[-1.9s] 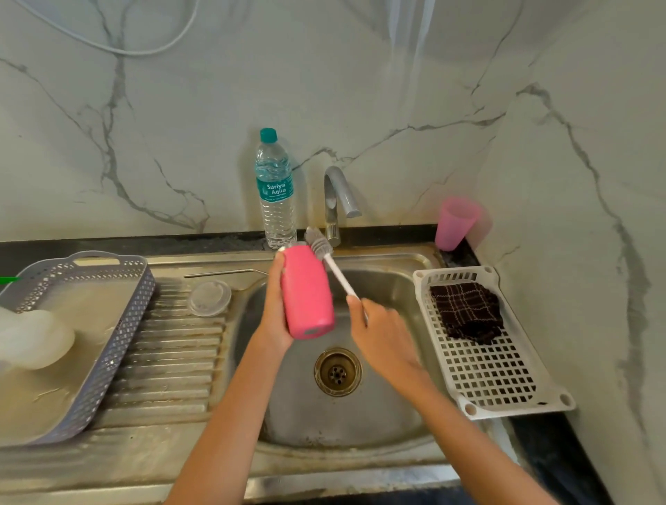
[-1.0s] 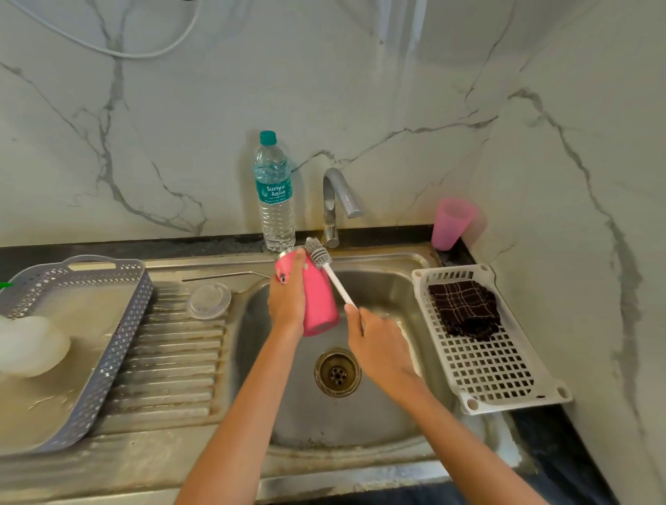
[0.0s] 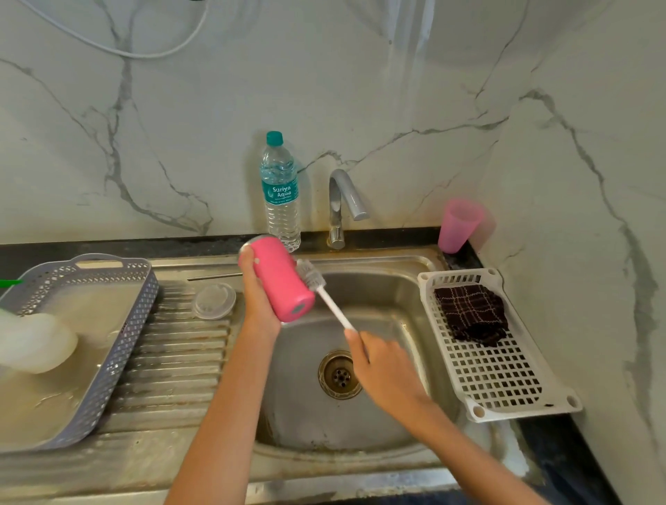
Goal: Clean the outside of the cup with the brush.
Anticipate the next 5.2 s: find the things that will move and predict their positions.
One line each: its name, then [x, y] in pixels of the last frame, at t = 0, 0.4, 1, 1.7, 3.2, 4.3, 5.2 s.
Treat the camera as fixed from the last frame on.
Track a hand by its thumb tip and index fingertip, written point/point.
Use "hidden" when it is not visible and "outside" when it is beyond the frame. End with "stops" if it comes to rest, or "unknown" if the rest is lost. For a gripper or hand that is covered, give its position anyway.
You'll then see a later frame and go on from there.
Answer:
pink bear tumbler cup: [280, 277] [303, 291] [310, 287] [276, 268] [304, 297] [291, 295] [309, 285]
white and grey bottle brush: [339, 314] [344, 291] [345, 285] [337, 316] [342, 288] [325, 306] [354, 289]
left hand: [257, 247]/[281, 261] [281, 257]/[305, 267] [299, 259]/[306, 269] [261, 239]/[276, 251] [286, 268]/[310, 274] [276, 258]/[290, 276] [293, 251]/[312, 266]
right hand: [348, 329]/[356, 360] [352, 303]/[361, 336] [351, 297]/[355, 328] [346, 333]/[359, 364] [346, 302]/[349, 329] [335, 320]/[343, 344] [358, 301]/[364, 332]

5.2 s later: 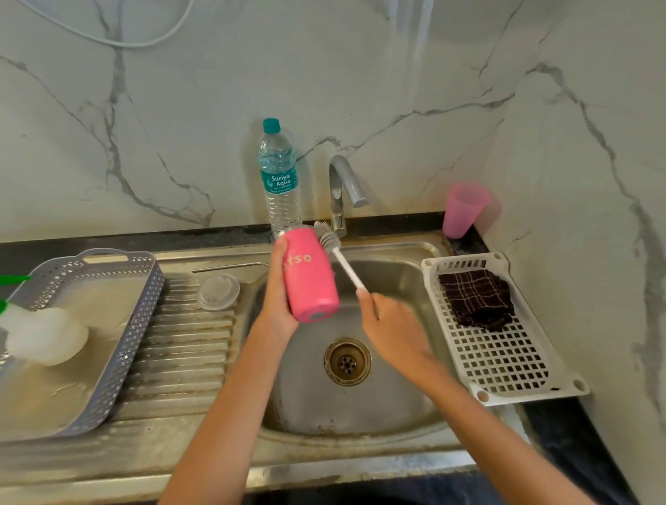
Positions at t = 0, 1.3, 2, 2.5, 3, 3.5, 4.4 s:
pink bear tumbler cup: [309, 274] [302, 278] [285, 269] [302, 277] [306, 277] [309, 284] [316, 293]
white and grey bottle brush: [354, 277] [342, 282] [343, 301] [349, 282] [348, 292] [348, 280] [351, 276]
left hand: [291, 241]/[312, 255] [283, 247]/[301, 257] [261, 241]/[290, 248] [276, 249]/[306, 256] [296, 251]/[303, 260] [293, 263]/[310, 265] [297, 269]/[321, 273]
right hand: [359, 289]/[365, 319] [350, 294]/[361, 330] [351, 319]/[366, 354] [357, 297]/[369, 331] [356, 306]/[366, 340] [355, 293]/[366, 326] [356, 287]/[361, 319]

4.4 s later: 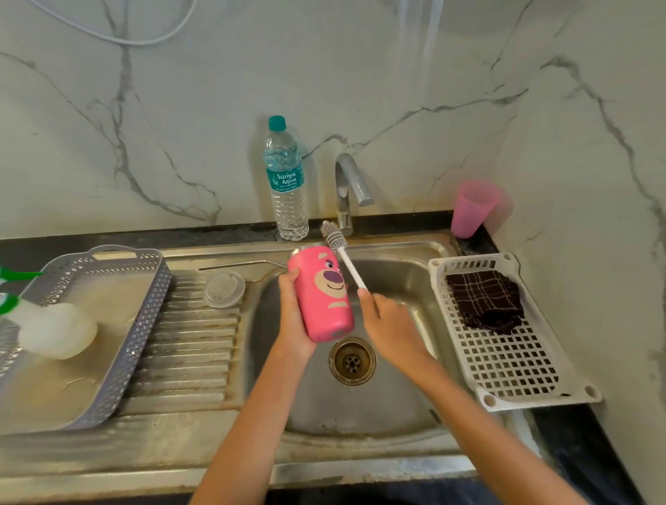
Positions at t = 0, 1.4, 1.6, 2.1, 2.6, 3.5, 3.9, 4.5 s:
pink bear tumbler cup: [321, 293] [301, 284] [303, 283] [319, 283] [306, 278] [282, 272] [297, 272] [292, 282]
white and grey bottle brush: [356, 276] [346, 283] [337, 281] [353, 275] [349, 278] [338, 302] [349, 298] [344, 302]
left hand: [302, 268]/[326, 273] [274, 261]/[305, 263] [283, 256]/[302, 258] [305, 255]/[320, 262] [290, 248]/[307, 255] [260, 249]/[283, 251] [277, 248]/[298, 250] [270, 259]/[291, 261]
right hand: [360, 287]/[366, 320] [351, 296]/[356, 323] [344, 293]/[351, 320] [358, 287]/[364, 316] [354, 291]/[365, 323] [345, 317]/[356, 351] [355, 313]/[364, 347] [353, 316]/[363, 350]

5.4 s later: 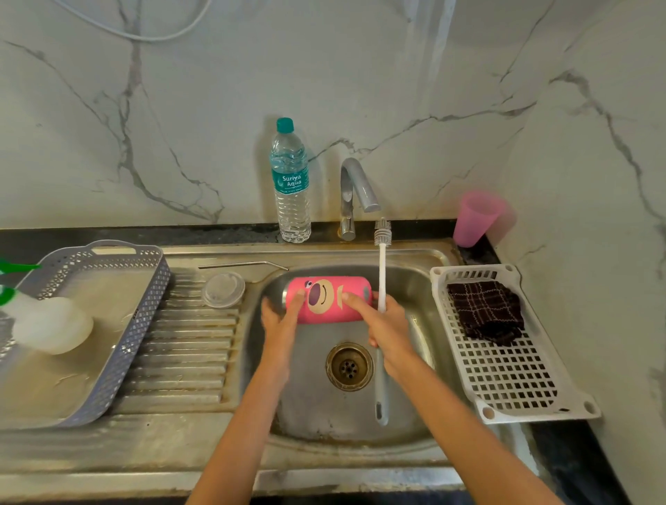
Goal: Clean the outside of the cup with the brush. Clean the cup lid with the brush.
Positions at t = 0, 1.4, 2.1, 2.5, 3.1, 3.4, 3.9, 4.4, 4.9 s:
pink bear tumbler cup: [328, 299] [306, 281] [299, 279] [299, 282] [212, 306] [180, 317] [177, 327] stops
white and grey bottle brush: [382, 294] [362, 302] [356, 296] [354, 302] [352, 299] [336, 301] [334, 305] [339, 309] [356, 318]
left hand: [310, 288]/[277, 291] [328, 300]/[299, 263] [322, 299]/[290, 264] [321, 304]/[287, 267] [247, 310]/[194, 287] [217, 316]/[157, 302] [214, 332]/[135, 325] [260, 292]/[219, 274] [247, 276]/[214, 271]
right hand: [343, 293]/[358, 294] [372, 313]/[377, 334] [365, 310]/[371, 330] [364, 314]/[371, 334] [362, 310]/[368, 333] [347, 310]/[354, 337] [343, 316]/[351, 342] [349, 318]/[356, 346] [365, 330]/[368, 352]

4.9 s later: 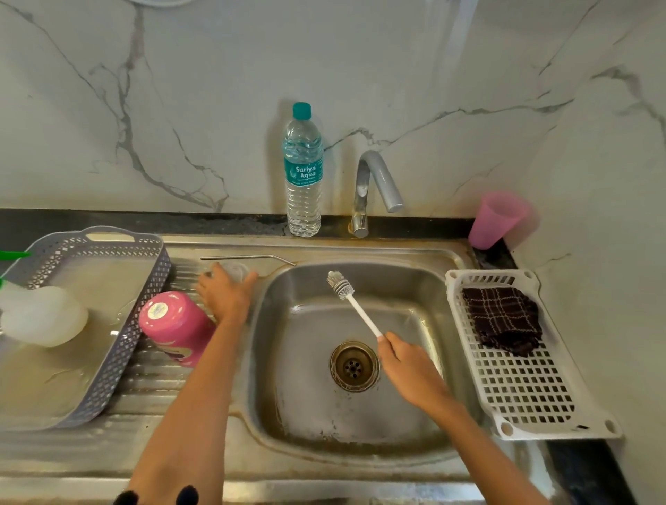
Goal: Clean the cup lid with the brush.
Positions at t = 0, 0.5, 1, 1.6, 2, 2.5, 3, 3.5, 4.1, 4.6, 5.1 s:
white and grey bottle brush: [369, 323] [358, 325] [362, 339] [370, 329] [373, 324] [373, 331] [356, 342] [362, 328] [382, 318] [372, 336] [368, 322]
clear round cup lid: [231, 276] [308, 302] [310, 308] [317, 316] [320, 309] [325, 306] [324, 303] [319, 303] [342, 287] [342, 289] [332, 291]
left hand: [253, 271]/[218, 265] [291, 282]/[324, 283] [296, 285]/[326, 287] [303, 293]/[333, 296] [307, 284]/[332, 290] [324, 285]/[337, 282] [323, 281]/[337, 277] [315, 279]/[331, 278] [344, 263]/[350, 259] [338, 268]/[351, 263] [331, 267]/[342, 266]
right hand: [379, 337]/[381, 359] [367, 335]/[375, 346] [377, 345]/[383, 356] [382, 333]/[386, 349] [385, 330]/[389, 348] [388, 331]/[394, 347] [370, 344]/[379, 364] [378, 332]/[393, 362] [393, 328]/[400, 356] [385, 347]/[395, 379] [385, 327]/[395, 358]

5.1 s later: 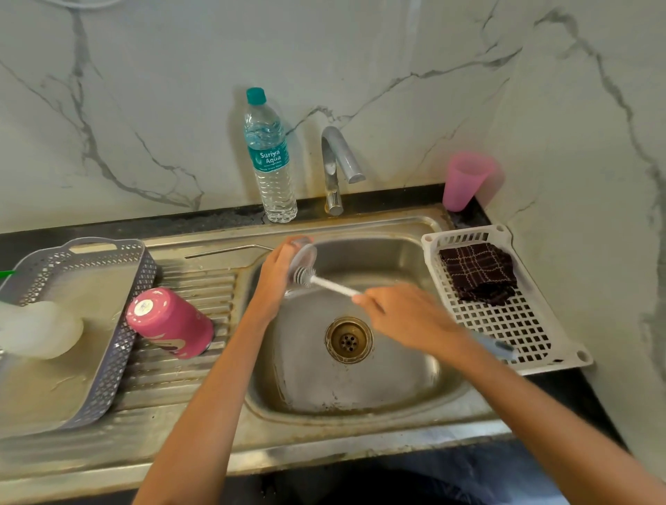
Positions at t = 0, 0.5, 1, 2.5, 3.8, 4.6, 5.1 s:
white and grey bottle brush: [342, 289] [354, 279] [345, 285] [327, 262] [321, 265] [330, 258] [340, 249]
clear round cup lid: [302, 263] [305, 268] [305, 258] [300, 243] [305, 243] [285, 234] [308, 246]
left hand: [303, 243]/[316, 242] [310, 244]/[316, 249] [287, 233]/[301, 243] [280, 216]/[307, 225] [269, 227]/[311, 226] [294, 231]/[263, 193] [317, 247]/[304, 209]
right hand: [359, 291]/[372, 319] [370, 283]/[384, 310] [352, 296]/[358, 322] [333, 275]/[340, 289] [327, 278]/[336, 297] [340, 267]/[352, 301] [347, 256]/[353, 288]

